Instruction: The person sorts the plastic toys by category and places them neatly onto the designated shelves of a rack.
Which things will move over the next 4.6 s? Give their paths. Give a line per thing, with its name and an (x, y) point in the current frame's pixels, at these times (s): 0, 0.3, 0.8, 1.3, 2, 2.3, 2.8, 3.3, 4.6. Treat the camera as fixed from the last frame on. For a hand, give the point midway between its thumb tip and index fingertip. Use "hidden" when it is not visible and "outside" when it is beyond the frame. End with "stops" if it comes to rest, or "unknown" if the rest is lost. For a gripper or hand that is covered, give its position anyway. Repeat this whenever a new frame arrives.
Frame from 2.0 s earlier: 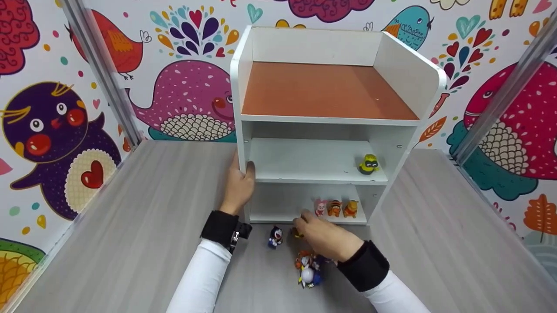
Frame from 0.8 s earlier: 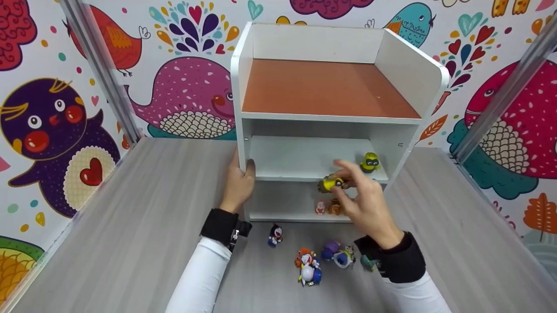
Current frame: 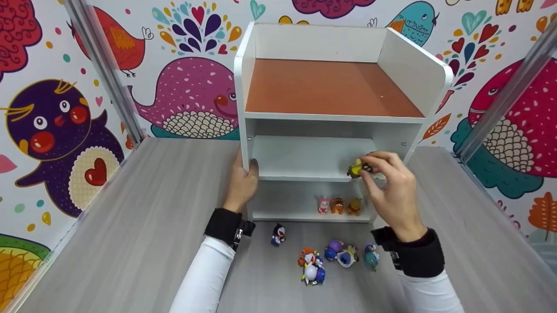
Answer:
small yellow Minion figure: (358, 169) (352, 164) stops
right hand: (360, 168) (354, 163) (351, 162) (352, 160) (355, 161) (362, 169) (338, 207) (311, 243) (336, 258)

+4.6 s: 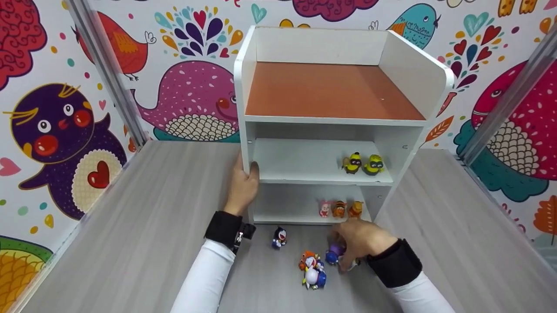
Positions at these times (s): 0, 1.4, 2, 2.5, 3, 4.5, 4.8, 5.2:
crowned king Minion figure: (352, 262) (325, 237) (322, 223) (324, 224) (329, 213) (331, 166) (328, 164) (327, 163)
right hand: (338, 261) (319, 237) (323, 235) (322, 230) (322, 224) (331, 170) (327, 168) (329, 165)

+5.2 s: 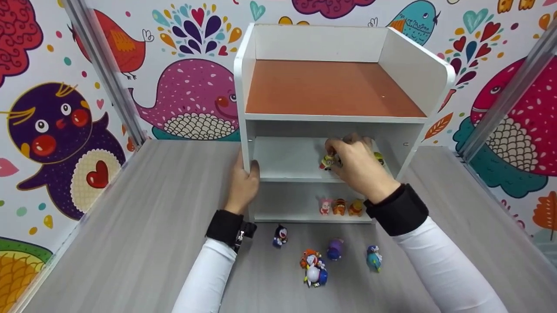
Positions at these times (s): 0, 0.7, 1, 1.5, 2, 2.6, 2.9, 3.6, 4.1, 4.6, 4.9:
right hand: (330, 163) (329, 159) (332, 158) (346, 187) (331, 211) (323, 222) (322, 224) (304, 252) (308, 260) stops

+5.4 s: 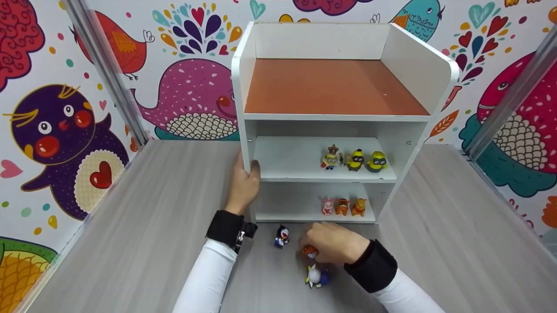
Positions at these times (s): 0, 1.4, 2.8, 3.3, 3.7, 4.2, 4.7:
Doraemon figure with orange hood: (310, 252) (403, 96) (397, 91) stops
right hand: (311, 259) (401, 94) (396, 88) (395, 86) (402, 83) (406, 135) (322, 226)

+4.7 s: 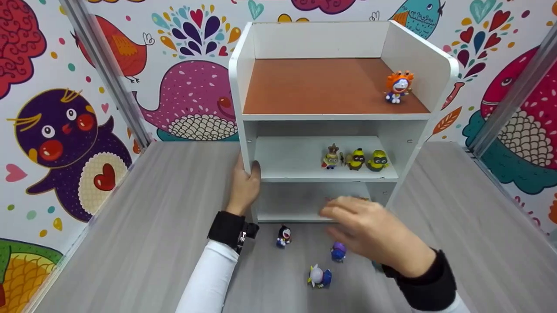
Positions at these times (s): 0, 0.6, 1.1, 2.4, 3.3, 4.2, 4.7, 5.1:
Doraemon figure with white horned hood: (319, 276) (316, 278) (313, 278) (313, 231) (330, 203) (373, 95) (371, 93) (369, 91)
right hand: (322, 226) (304, 288) (312, 285) (303, 249) (329, 210) (368, 94) (366, 92) (366, 89)

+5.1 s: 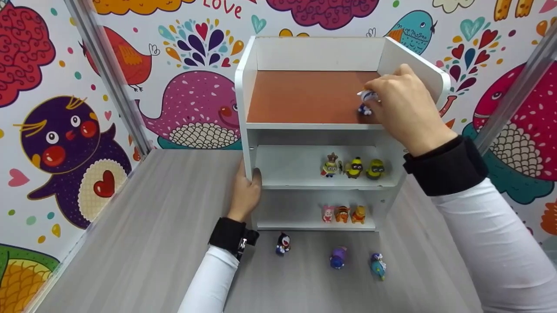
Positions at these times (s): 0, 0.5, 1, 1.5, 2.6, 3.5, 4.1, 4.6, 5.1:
Doraemon figure with black hood: (283, 244) (283, 244) (283, 244) (283, 244) (281, 244) (285, 243) (302, 210) (341, 135) (343, 106)
right hand: (364, 100) (364, 98) (372, 114) (333, 198) (284, 249) (285, 253) (296, 212) (339, 135) (340, 101)

